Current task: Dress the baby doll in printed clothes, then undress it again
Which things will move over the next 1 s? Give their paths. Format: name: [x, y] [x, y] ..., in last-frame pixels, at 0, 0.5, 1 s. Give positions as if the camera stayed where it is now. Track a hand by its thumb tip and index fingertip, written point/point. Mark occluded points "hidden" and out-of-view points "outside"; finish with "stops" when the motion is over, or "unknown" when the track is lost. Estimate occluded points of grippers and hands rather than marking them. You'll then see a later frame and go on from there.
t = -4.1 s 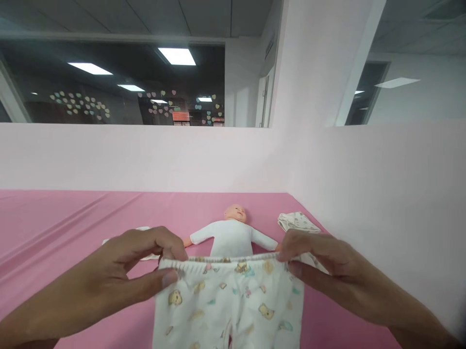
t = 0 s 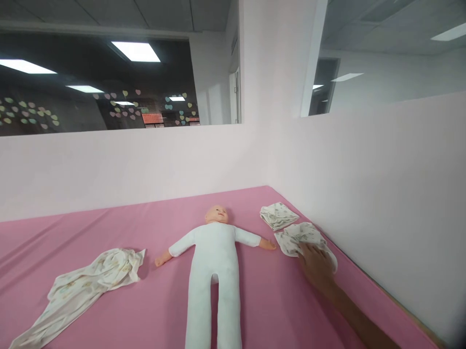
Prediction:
white printed baby shirt: [304, 241] [272, 223] [235, 263]
right hand: [301, 250]/[297, 246] [273, 181]/[261, 177] unknown

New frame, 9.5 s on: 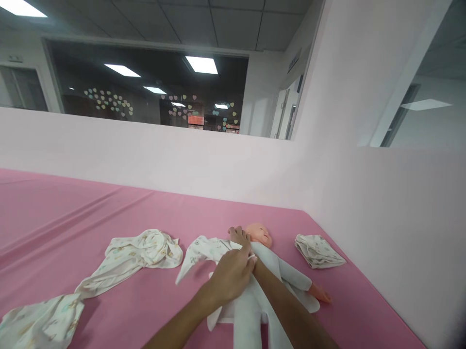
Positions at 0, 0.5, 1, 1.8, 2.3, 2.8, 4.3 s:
white printed baby shirt: [215, 267] [224, 277] [234, 294] [262, 290] [261, 289] [261, 288] [245, 280]
baby doll with white cloth body: [255, 286] [264, 288] [264, 288] [252, 291] [252, 293] [254, 292] [257, 297]
left hand: [251, 255]/[251, 261] [246, 280]/[253, 275] [258, 271]/[263, 266] [300, 269]/[292, 259] [297, 272]/[290, 262] [313, 277]/[310, 267] [288, 281]/[285, 271]
right hand: [227, 240]/[228, 236] [241, 237]/[239, 240] [300, 280]/[295, 285] [358, 297]/[361, 306] [335, 285]/[334, 281] [304, 271]/[303, 274] [300, 274]/[294, 270]

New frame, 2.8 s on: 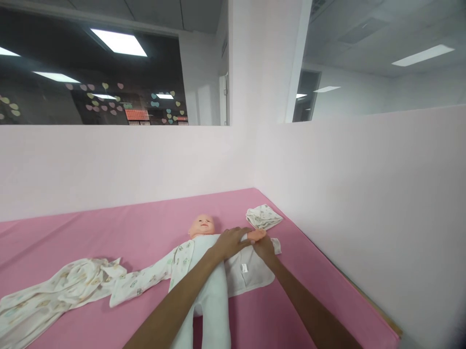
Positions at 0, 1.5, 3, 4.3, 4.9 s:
white printed baby shirt: [218, 267] [196, 267] [200, 275] stops
left hand: [253, 239]/[252, 232] [234, 251]/[232, 244] [200, 241]/[200, 243] [200, 236]/[201, 239] [201, 237]/[200, 240]
right hand: [251, 237]/[252, 239] [241, 242]/[239, 240] [209, 235]/[209, 239] [205, 230]/[203, 234] [203, 233]/[202, 241]

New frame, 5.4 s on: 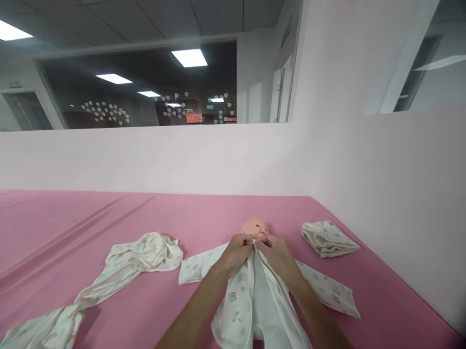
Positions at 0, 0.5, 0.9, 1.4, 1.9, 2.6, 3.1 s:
white printed baby shirt: [244, 289] [245, 289] [245, 292] [244, 278] [249, 280] [252, 277] [252, 277]
left hand: [259, 246]/[255, 248] [250, 254]/[247, 254] [242, 263]/[239, 258] [233, 250]/[234, 254] [248, 251]/[249, 254] [256, 252]/[257, 256] [259, 250]/[259, 253]
right hand: [259, 242]/[263, 249] [259, 247]/[261, 245] [274, 262]/[276, 262] [274, 255]/[279, 260] [273, 250]/[282, 253] [272, 249]/[276, 257] [273, 252]/[274, 261]

